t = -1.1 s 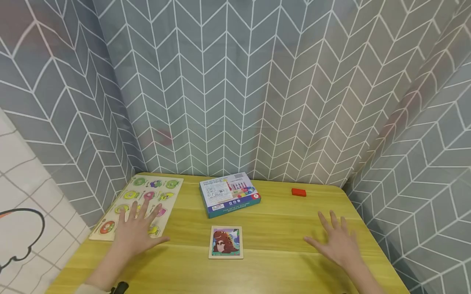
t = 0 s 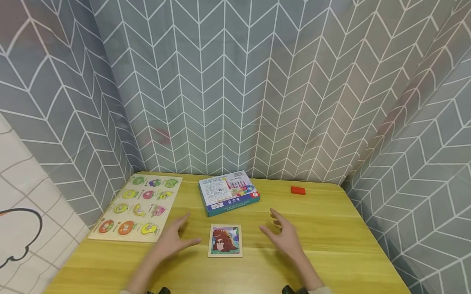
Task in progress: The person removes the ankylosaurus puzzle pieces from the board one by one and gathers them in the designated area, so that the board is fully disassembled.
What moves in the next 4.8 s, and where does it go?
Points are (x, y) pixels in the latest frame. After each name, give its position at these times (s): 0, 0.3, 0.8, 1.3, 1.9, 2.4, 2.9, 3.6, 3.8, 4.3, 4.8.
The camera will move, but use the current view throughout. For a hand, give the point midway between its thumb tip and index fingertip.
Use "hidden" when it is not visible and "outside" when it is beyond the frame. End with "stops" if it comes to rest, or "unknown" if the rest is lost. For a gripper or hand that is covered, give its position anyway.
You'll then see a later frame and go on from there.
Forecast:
left hand: (192, 226) (202, 232) (208, 241) stops
right hand: (264, 218) (251, 220) (227, 227) (214, 229) (214, 231) stops

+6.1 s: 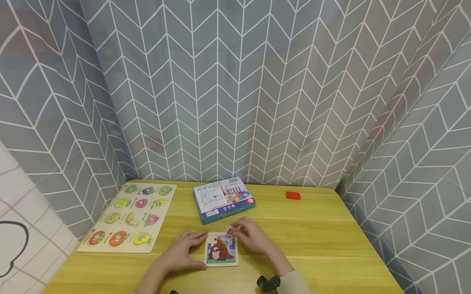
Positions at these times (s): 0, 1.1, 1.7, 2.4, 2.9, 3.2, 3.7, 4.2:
purple and brown corner puzzle piece: (230, 231) (251, 232) stops
right hand: (230, 231) (250, 232) (250, 231) (214, 236) (213, 243) stops

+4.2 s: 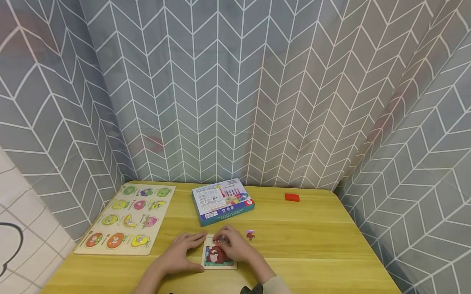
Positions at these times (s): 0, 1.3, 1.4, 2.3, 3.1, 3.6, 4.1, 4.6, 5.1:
lilac and brown edge puzzle piece: (219, 242) (219, 241) (219, 241) (219, 242) (217, 240) (239, 235) (268, 229) (265, 233) (265, 233)
right hand: (213, 243) (215, 243) (214, 243) (215, 244) (214, 242) (237, 237) (265, 230) (263, 235) (263, 235)

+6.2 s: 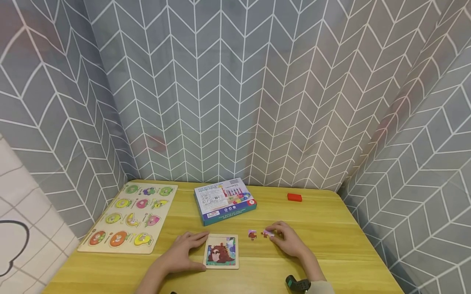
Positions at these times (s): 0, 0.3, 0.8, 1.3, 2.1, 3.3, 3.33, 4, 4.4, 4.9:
right hand: (266, 234) (266, 234) (263, 227) (235, 230) (226, 247) (225, 247) (225, 246) (227, 244) stops

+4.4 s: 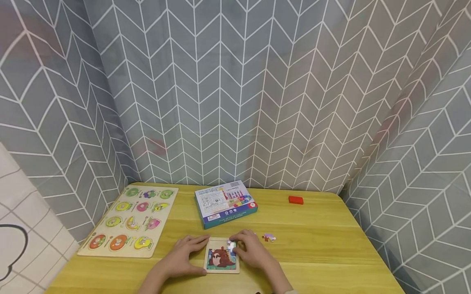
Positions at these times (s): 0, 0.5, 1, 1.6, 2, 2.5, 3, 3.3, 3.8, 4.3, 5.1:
white and teal corner puzzle piece: (232, 245) (232, 244) (245, 236) (283, 235) stops
right hand: (228, 247) (229, 246) (244, 236) (282, 234) (281, 238) (283, 237) (282, 236) (280, 232) (240, 232) (214, 245) (211, 256)

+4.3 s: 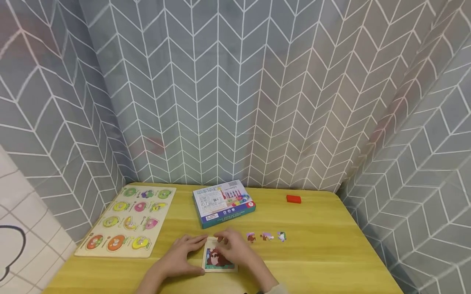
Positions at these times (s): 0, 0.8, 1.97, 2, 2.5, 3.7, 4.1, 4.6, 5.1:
blue and brown edge puzzle piece: (211, 253) (211, 253) (211, 253) (211, 253) (211, 253) (211, 253) (215, 243) (245, 242) (252, 253)
right hand: (212, 244) (209, 255) (209, 255) (209, 255) (207, 256) (208, 252) (212, 244) (242, 242) (250, 253)

